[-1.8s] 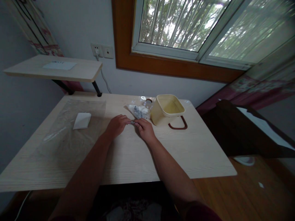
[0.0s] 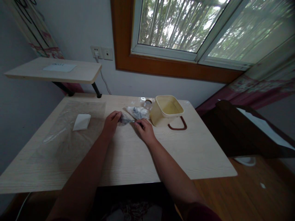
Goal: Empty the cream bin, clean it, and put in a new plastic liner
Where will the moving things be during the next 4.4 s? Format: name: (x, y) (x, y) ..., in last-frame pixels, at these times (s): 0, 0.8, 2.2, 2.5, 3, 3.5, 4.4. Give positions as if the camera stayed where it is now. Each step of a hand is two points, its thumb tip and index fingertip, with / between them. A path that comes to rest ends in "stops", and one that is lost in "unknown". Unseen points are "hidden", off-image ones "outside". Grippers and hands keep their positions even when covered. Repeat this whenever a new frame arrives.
clear plastic bag of white trash: (137, 114) (137, 115) (137, 115) (134, 117) (131, 120) stops
left hand: (121, 113)/(121, 117) (132, 124)/(134, 121) (129, 121)/(129, 121) (124, 116)/(124, 116) (119, 114)/(120, 115) (119, 115)/(119, 115) (123, 120)/(125, 118)
right hand: (135, 124)/(134, 124) (135, 124)/(134, 124) (136, 124)/(133, 121) (135, 125)/(134, 122) (133, 128)/(130, 122) (135, 126)/(131, 123) (130, 128)/(132, 121)

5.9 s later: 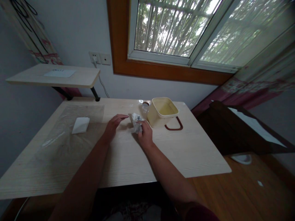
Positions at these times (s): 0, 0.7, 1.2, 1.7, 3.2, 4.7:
clear plastic bag of white trash: (136, 123) (133, 131) (129, 137) (150, 141) (180, 121) (176, 120)
cream plastic bin: (162, 111) (162, 111) (162, 111) (162, 111) (162, 111) (141, 116)
left hand: (122, 119)/(128, 118) (129, 126)/(125, 126) (128, 128)/(125, 131) (127, 126)/(129, 128) (126, 126)/(127, 128) (127, 126)/(129, 118)
right hand: (137, 126)/(134, 124) (145, 120)/(145, 121) (136, 127)/(134, 122) (156, 131)/(154, 133) (184, 119)/(183, 120) (153, 124)/(148, 120)

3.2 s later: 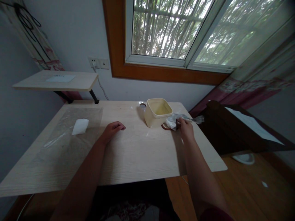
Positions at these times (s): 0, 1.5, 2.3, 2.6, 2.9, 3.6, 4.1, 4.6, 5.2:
cream plastic bin: (158, 112) (136, 116) stops
folded white tissue: (80, 126) (80, 126) (80, 126) (80, 126) (81, 126) (91, 125) (113, 137) (130, 142) (140, 132)
left hand: (123, 126)/(124, 128) (124, 126)/(126, 119) (110, 118)/(112, 116) (78, 125)/(78, 121) (78, 129)/(73, 130) (89, 126)/(84, 120) (112, 132)/(111, 125) (128, 137)/(127, 130) (120, 110)/(119, 112)
right hand: (179, 118)/(179, 119) (148, 123)/(144, 120) (150, 123)/(149, 118) (149, 124)/(149, 118) (148, 125)/(148, 119) (148, 125)/(148, 121) (148, 127)/(147, 130) (136, 142)/(133, 138) (144, 129)/(145, 133)

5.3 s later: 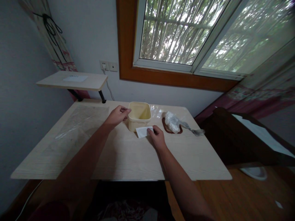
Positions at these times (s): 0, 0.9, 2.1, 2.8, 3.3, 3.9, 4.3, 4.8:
cream plastic bin: (139, 116) (129, 110) (133, 113) stops
folded white tissue: (144, 131) (146, 129) (131, 121) (130, 121) (131, 121) (132, 120) stops
left hand: (130, 110)/(127, 111) (120, 113)/(118, 114) (126, 121)/(124, 124) (126, 121)/(124, 124) (126, 121)/(123, 124) (124, 119)/(122, 122) stops
right hand: (149, 129)/(149, 132) (150, 127)/(150, 130) (126, 135)/(127, 124) (127, 136)/(126, 123) (128, 136)/(127, 123) (129, 135)/(128, 124) (132, 134)/(130, 123) (132, 133)/(129, 124)

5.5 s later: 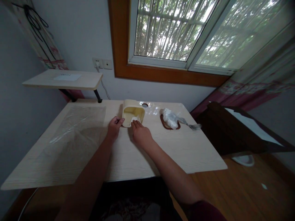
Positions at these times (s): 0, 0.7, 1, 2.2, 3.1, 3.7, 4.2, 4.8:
folded white tissue: (136, 120) (127, 116) (127, 114) (127, 113) (129, 119) (138, 118) (133, 117) (126, 115)
right hand: (134, 131)/(132, 123) (127, 123)/(127, 123) (125, 119)/(126, 119) (126, 118)/(127, 118) (127, 130)/(127, 126) (136, 125)/(137, 126) (129, 123)/(131, 120) (128, 118)/(129, 118)

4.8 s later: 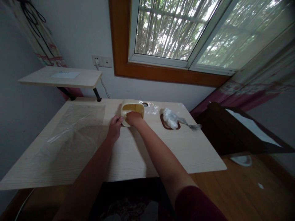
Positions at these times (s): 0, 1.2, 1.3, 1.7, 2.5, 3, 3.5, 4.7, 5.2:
folded white tissue: (125, 114) (137, 121) (138, 120) (131, 121) (130, 121) (129, 124) (135, 123) (131, 122) (135, 121)
right hand: (128, 118)/(129, 118) (136, 131)/(133, 123) (137, 130)/(134, 122) (129, 135)/(127, 123) (129, 135)/(126, 122) (130, 132)/(126, 125) (139, 123)/(135, 123) (128, 137)/(127, 123) (136, 130)/(132, 123)

